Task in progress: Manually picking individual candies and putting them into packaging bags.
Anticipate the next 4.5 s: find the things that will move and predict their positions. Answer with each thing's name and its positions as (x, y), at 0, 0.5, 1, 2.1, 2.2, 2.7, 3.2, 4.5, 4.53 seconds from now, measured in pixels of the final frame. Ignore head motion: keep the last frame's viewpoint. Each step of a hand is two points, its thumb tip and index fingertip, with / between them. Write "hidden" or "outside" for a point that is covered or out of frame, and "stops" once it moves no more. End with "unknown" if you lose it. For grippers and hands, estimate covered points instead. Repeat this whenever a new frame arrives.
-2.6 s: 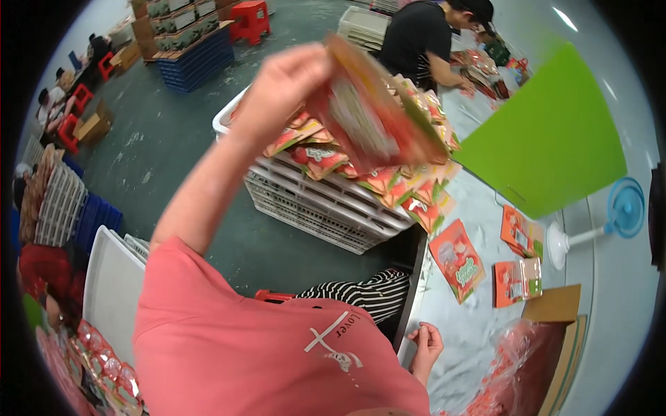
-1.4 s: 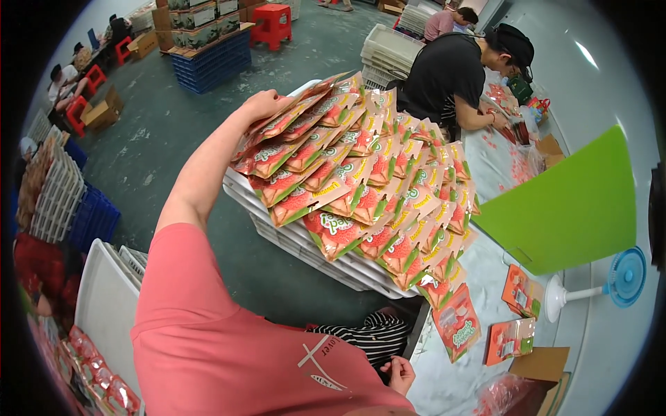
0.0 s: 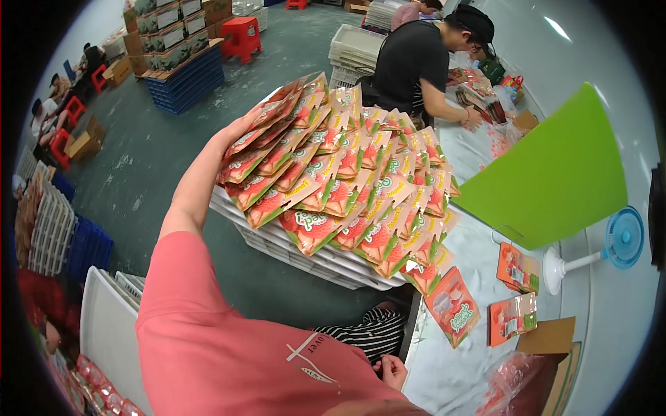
orange gummy pouch: (453, 306) (453, 306) (453, 306) (430, 339) (427, 345) (418, 356) (423, 376) (410, 377) (409, 377)
stack of empty orange pouches: hidden hidden hidden (421, 336) (418, 343) (410, 351) (438, 315) (449, 307) (449, 307)
left hand: (262, 108)/(263, 104) (278, 104)/(282, 96) (291, 99)/(299, 105) (402, 329)/(407, 318) (404, 331)/(404, 325) (402, 336)/(404, 334) (419, 299)/(422, 296) (417, 385)/(409, 386) (415, 385)/(408, 386)
right hand: (385, 357)/(381, 357) (391, 356)/(386, 355) (410, 356)/(400, 361) (430, 363)/(451, 353) (427, 369)/(448, 357) (431, 374)/(447, 371) (431, 398)/(431, 395) (413, 392)/(416, 398) (416, 392)/(419, 397)

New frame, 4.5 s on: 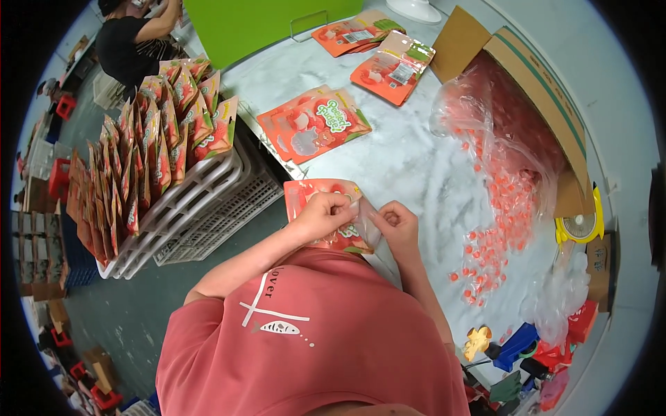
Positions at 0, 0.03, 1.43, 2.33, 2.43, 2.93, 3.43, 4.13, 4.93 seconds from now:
orange gummy pouch: (328, 215) (328, 216) (364, 171) (363, 237) (365, 244) (353, 233) (349, 236) (350, 250) (340, 244)
left hand: (355, 213)/(351, 221) (355, 213)/(350, 221) (392, 231)/(385, 224) (373, 267)/(394, 237) (373, 270)/(392, 240) (350, 231)/(358, 220) (345, 233)/(352, 231) (343, 246)/(349, 243) (334, 241)/(337, 238)
right hand: (363, 222)/(375, 223) (367, 218)/(378, 219) (385, 191)/(383, 172) (350, 260)/(341, 236) (350, 262)/(343, 244) (450, 253)/(469, 242) (442, 243)/(456, 233) (442, 229)/(452, 218) (413, 186)/(423, 175)

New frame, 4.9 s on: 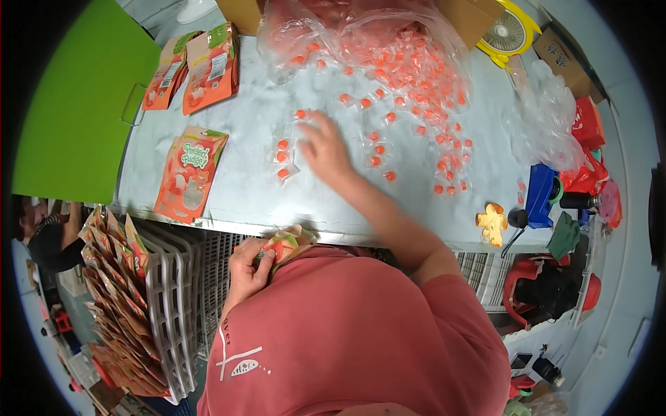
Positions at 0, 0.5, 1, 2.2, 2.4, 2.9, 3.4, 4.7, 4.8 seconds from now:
right hand: (303, 142)/(300, 126) (295, 126)/(299, 104) (351, 100)/(355, 86) (367, 165)/(376, 143) (331, 152)/(341, 122) (316, 125)/(321, 104) (356, 149)/(354, 131) (356, 162)/(361, 138) (344, 169)/(346, 146)

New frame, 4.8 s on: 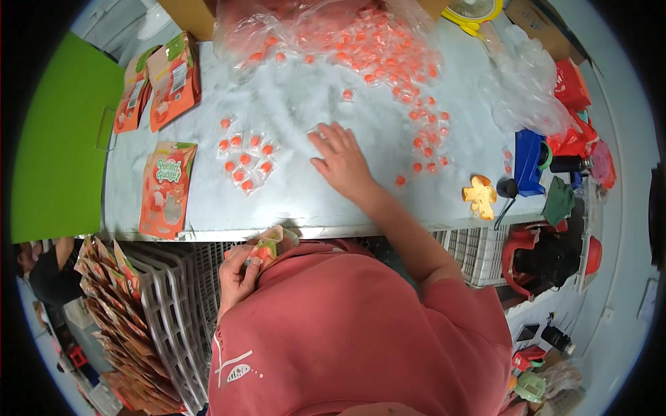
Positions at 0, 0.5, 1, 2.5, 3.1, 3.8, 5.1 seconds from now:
orange gummy pouch: (265, 250) (261, 251) (263, 251) (230, 247) (219, 204) (232, 194) (195, 194)
handful of wrapped red candies: (323, 144) (313, 168) (313, 168) (296, 162) (277, 171) hidden hidden
left hand: (257, 259)/(258, 251) (254, 259)/(256, 251) (256, 259)/(258, 251) (225, 260)/(222, 250) (226, 217)/(221, 198) (237, 204)/(231, 187) (191, 213)/(185, 200)
right hand: (315, 160)/(313, 136) (407, 170)/(411, 156) (423, 168)/(423, 156) (293, 181)/(288, 161) (264, 180)/(262, 170) (248, 145)/(242, 139) (304, 175)/(303, 138)

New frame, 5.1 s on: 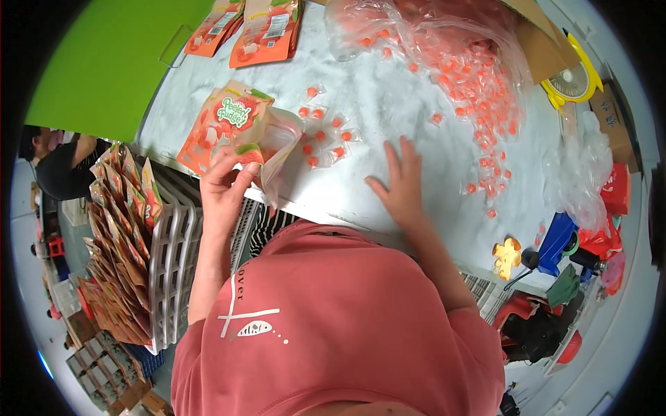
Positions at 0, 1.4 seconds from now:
orange gummy pouch: (265, 151) (304, 154)
handful of wrapped red candies: (324, 131) (348, 91)
left hand: (254, 167)/(253, 152) (297, 153)/(296, 137)
right hand: (370, 174)/(385, 142) (351, 76)/(348, 66)

